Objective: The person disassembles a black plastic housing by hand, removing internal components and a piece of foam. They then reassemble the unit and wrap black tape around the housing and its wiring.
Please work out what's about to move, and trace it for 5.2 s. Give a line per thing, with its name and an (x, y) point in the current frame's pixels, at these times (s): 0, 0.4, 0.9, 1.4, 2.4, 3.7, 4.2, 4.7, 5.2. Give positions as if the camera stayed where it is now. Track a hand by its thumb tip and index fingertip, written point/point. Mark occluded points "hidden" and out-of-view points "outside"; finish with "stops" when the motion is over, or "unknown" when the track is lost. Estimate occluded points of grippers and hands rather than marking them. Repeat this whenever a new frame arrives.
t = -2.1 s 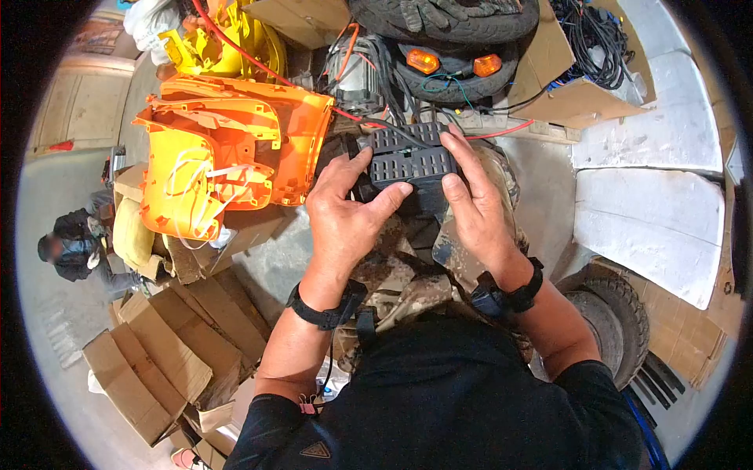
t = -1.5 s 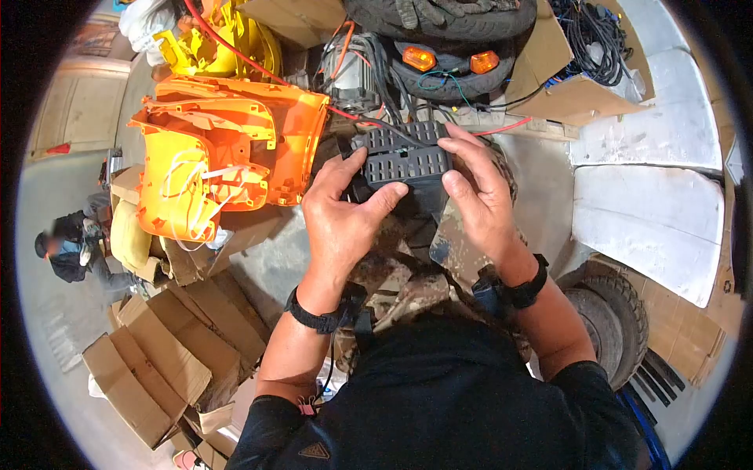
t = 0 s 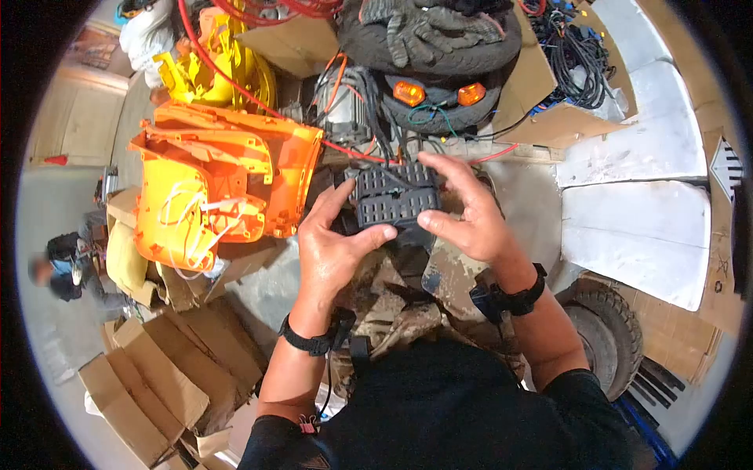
left hand: (395, 233)/(355, 185) (386, 236)/(355, 179) (390, 236)/(357, 178) (369, 213)/(350, 177) (372, 164)/(360, 148) (379, 156)/(368, 141) (378, 163)/(366, 145) (373, 164)/(360, 147) (377, 165)/(366, 144)
right hand: (424, 219)/(425, 163) (426, 227)/(420, 159) (427, 226)/(420, 157) (418, 227)/(412, 182) (428, 190)/(408, 174) (400, 175)/(407, 160) (427, 189)/(407, 161) (415, 214)/(401, 182) (410, 211)/(400, 174)

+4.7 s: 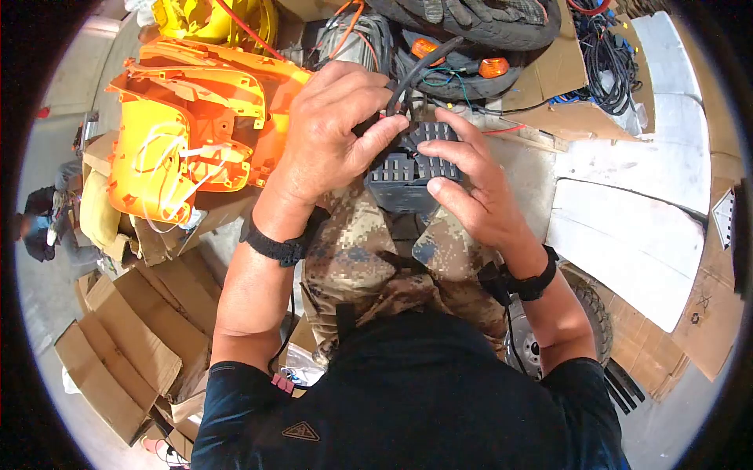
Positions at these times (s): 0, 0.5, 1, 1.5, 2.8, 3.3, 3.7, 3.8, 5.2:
black plastic vented housing with cable: (411, 170) (408, 170) (406, 163) (411, 163) (406, 150) (411, 156) stops
small black vented cover piece: (438, 167) (437, 164) (434, 163) (440, 166) (435, 142) (439, 149) (439, 158) (436, 159) (437, 153)
left hand: (400, 123)/(388, 101) (403, 125)/(396, 99) (380, 191)/(371, 118) (390, 197)/(382, 124) (396, 171)/(369, 109) (401, 186)/(376, 121) (397, 196)/(378, 120) (399, 200)/(379, 121) (402, 189)/(384, 117)
right hand: (434, 187)/(426, 149) (430, 182)/(426, 140) (431, 183)/(428, 138) (437, 184)/(431, 142) (430, 152)/(430, 119) (435, 161)/(433, 128) (434, 172)/(428, 137) (429, 172)/(424, 137) (445, 163)/(446, 126)

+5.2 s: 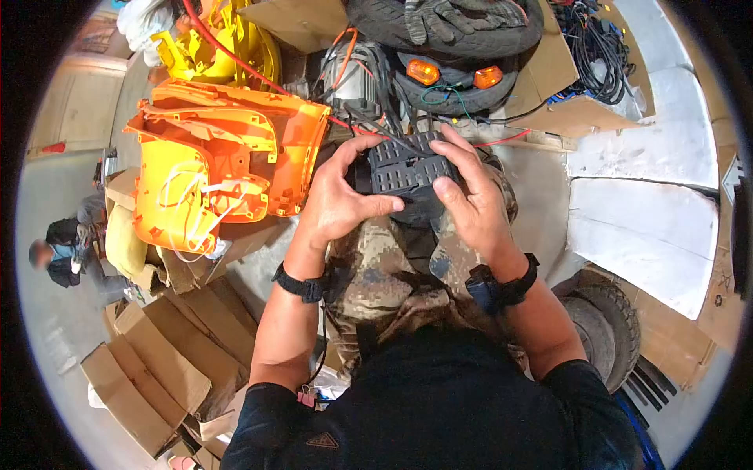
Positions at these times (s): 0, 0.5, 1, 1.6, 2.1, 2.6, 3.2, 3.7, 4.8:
left hand: (403, 209)/(381, 143) (400, 207)/(377, 143) (400, 207)/(377, 142) (400, 206)/(376, 139) (400, 207)/(379, 141) (402, 210)/(378, 143) (401, 212)/(392, 154) (403, 211)/(392, 150) (403, 216)/(392, 160)
right hand: (440, 180)/(437, 144) (435, 177)/(438, 147) (432, 180)/(433, 148) (426, 179)/(433, 142) (428, 183)/(442, 138) (427, 190)/(429, 158) (432, 186)/(428, 154) (445, 188)/(440, 154) (451, 170)/(443, 152)

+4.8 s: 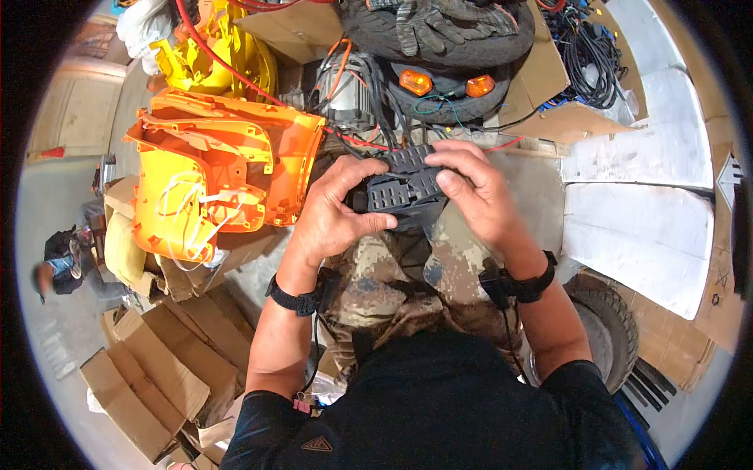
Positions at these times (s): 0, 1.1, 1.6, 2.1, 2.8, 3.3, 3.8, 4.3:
small black vented cover piece: (426, 183) (531, 142) (587, 103) (597, 65) (522, 14) hidden hidden hidden
roll of black tape: (358, 200) (354, 187) (353, 188) (353, 186) (350, 191) (350, 189) (350, 188) (331, 191)
left hand: (394, 227)/(383, 172) (389, 217)/(378, 160) (390, 221)/(378, 163) (389, 218)/(375, 163) (392, 219)/(378, 162) (391, 221)/(365, 146) (391, 217)/(364, 149) (377, 224)/(350, 150)
right hand: (441, 181)/(432, 164) (549, 130)/(530, 133) (602, 103)/(592, 94) (599, 66)/(598, 53) (520, 16)/(518, 6) (475, 132)/(471, 122) (425, 213)/(441, 158) (410, 222)/(409, 149)

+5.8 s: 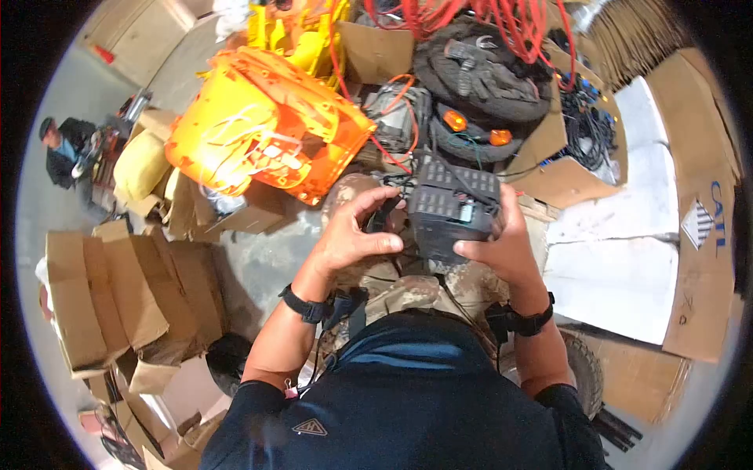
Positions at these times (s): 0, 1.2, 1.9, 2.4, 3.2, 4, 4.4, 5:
black plastic vented housing with cable: (454, 209) (450, 242) (445, 243) (443, 242) (443, 243) (440, 239) stops
left hand: (401, 246)/(396, 192) (440, 284)/(434, 231) (438, 291)/(438, 238) (435, 297)/(440, 241) (432, 298)/(435, 237) stops
right hand: (458, 246)/(479, 178) (479, 241)/(492, 215) (474, 261)/(480, 249) (474, 263)/(480, 254) (473, 247)/(478, 238) (472, 244)/(473, 220) (477, 241)/(471, 220) (478, 240)/(468, 219)

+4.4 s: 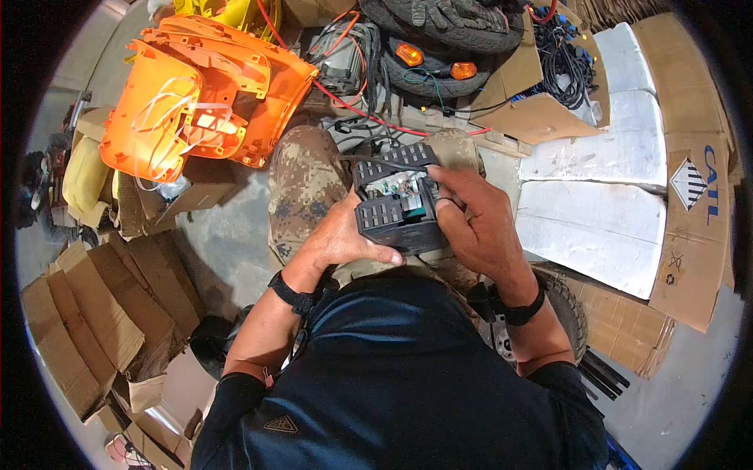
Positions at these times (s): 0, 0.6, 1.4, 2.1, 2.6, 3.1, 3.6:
roll of black tape: hidden hidden (315, 237) (317, 191) hidden hidden hidden
left hand: (396, 265)/(388, 186) (392, 270)/(391, 188) (261, 163)/(314, 164) (304, 153)/(294, 161) (356, 172)/(341, 140) (389, 182)/(401, 163) (385, 187)/(388, 171)
right hand: (446, 203)/(436, 177) (446, 202)/(431, 176) (440, 197)/(420, 167) (440, 199)/(422, 169) (436, 199)/(420, 173) (438, 204)/(429, 176) (415, 240)/(424, 202)

